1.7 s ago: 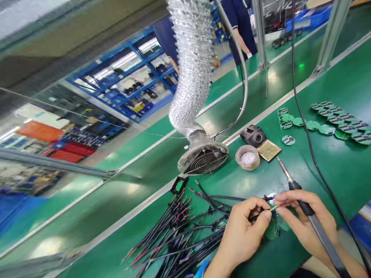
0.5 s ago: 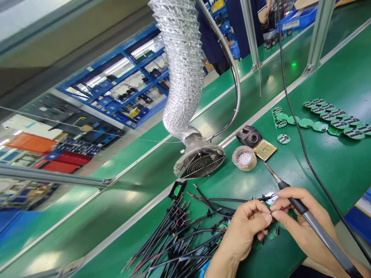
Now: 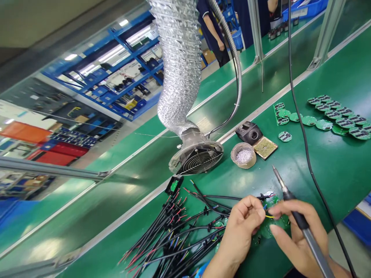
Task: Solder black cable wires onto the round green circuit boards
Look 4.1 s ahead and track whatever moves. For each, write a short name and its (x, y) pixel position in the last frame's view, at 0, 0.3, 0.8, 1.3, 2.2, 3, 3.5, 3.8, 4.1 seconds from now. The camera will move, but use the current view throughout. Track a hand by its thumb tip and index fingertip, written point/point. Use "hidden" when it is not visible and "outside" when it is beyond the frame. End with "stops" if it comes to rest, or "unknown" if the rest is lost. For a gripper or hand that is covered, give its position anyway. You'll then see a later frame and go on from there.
soldering iron: (304, 225) (310, 221) (320, 213) (315, 216) (318, 218) (317, 232) (319, 236) (330, 239) (334, 230)
black cable with yellow and blue wires: (255, 216) (249, 228) (223, 233) (227, 228) (229, 227) (228, 230) (230, 230) (230, 230) (225, 231)
left hand: (269, 209)/(261, 217) (280, 212)/(274, 217) (260, 208)/(265, 214) (263, 203)/(268, 209) (263, 202)/(267, 207) (267, 204)/(268, 206) (265, 202)/(268, 207) (265, 202)/(268, 208) (266, 211)/(270, 213)

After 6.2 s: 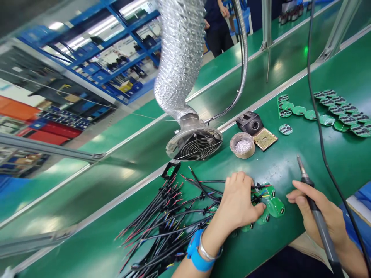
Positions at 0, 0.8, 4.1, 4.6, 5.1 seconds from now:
soldering iron: (316, 212) (273, 128) (251, 135) (248, 177) (246, 218)
strip of round green circuit boards with cables attached: (258, 214) (183, 186) hidden hidden hidden
left hand: (260, 205)/(254, 192) (190, 160)/(180, 152) (204, 203)/(209, 194) (166, 224)/(174, 217) (120, 198)/(124, 195)
right hand: (297, 199)/(293, 183) (255, 123)/(257, 117) unknown

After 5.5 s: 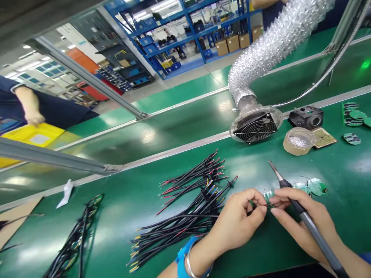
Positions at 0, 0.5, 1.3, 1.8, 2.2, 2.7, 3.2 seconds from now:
soldering iron: (304, 216) (307, 214) (304, 206) (306, 206) (304, 211) (312, 215) (309, 214)
left hand: (267, 210)/(265, 213) (256, 204)/(258, 208) (254, 202)/(257, 206) (254, 203)/(257, 206) (254, 203)/(256, 206) (253, 202)/(256, 206) (254, 207)/(260, 207)
right hand: (278, 206)/(276, 194) (286, 205)/(277, 191) (289, 204)/(284, 200) (292, 204)/(289, 200) (288, 207)/(285, 202) (296, 213)/(292, 203) (293, 213)/(288, 203)

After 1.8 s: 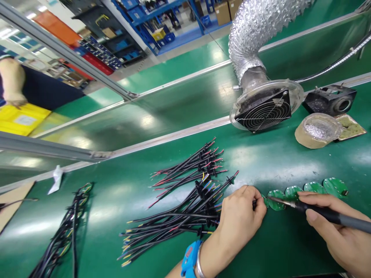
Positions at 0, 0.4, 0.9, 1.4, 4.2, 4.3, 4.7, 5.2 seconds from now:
soldering iron: (325, 214) (323, 221) (332, 225) (330, 227) hidden (327, 208) (334, 217) (346, 210)
black cable with red wire ends: (254, 205) (254, 205) (254, 204) (254, 211) (224, 233) (224, 233) hidden hidden
black cable with red wire ends: hidden hidden hidden hidden (193, 146) (221, 183) (265, 197) (267, 199)
left hand: (256, 200)/(259, 204) (256, 200)/(259, 204) (256, 200)/(258, 204) (257, 206)/(263, 206) (207, 141)/(212, 142) (236, 165)/(244, 164) (283, 190)/(282, 199) (273, 199)/(277, 203)
right hand: (305, 209)/(300, 202) (299, 212)/(295, 204) (308, 219)/(304, 207) (305, 219)/(300, 207) unknown

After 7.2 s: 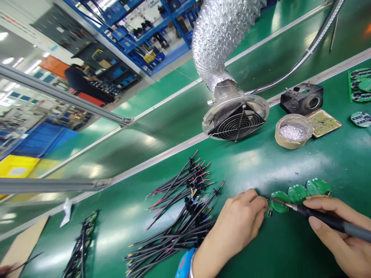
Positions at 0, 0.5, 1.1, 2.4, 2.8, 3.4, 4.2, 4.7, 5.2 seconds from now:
soldering iron: (329, 220) (328, 220) (326, 221) (314, 218) (300, 185) (307, 195) (322, 220) (357, 218) (356, 220)
black cable with red wire ends: (252, 208) (253, 208) (256, 209) (224, 211) stops
black cable with red wire ends: hidden hidden hidden hidden hidden (164, 164) (270, 216) (243, 206) (246, 205)
left hand: (260, 209)/(266, 212) (263, 204)/(264, 206) (261, 206)/(265, 209) (242, 229)/(238, 200) (202, 230)/(223, 213) (190, 154)/(193, 155) (283, 200)/(282, 205) (278, 195)/(279, 200) (280, 195)/(280, 200)
right hand: (309, 219)/(306, 208) (308, 219)/(306, 210) (307, 220)/(304, 210) (298, 211)/(284, 196) (296, 203)/(286, 188) unknown

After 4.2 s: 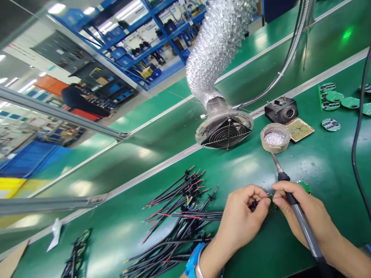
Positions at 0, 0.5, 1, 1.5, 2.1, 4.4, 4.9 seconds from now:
soldering iron: (298, 212) (326, 208) (324, 210) (324, 213) (333, 219) (309, 195) (326, 207)
black cable with red wire ends: (246, 207) (230, 209) (232, 208) (232, 209) stops
black cable with red wire ends: hidden hidden hidden hidden hidden (180, 174) (242, 200)
left hand: (268, 199)/(267, 204) (266, 196)/(267, 200) (268, 196)/(268, 200) (268, 195)/(268, 199) (267, 196)/(268, 200) (199, 165)/(205, 165) (282, 189)/(290, 198)
right hand: (280, 196)/(274, 187) (312, 205)/(303, 198) (311, 206)/(300, 201) (309, 208)/(299, 202) (319, 215)/(309, 207) (300, 202)/(291, 190) (298, 192)/(295, 184)

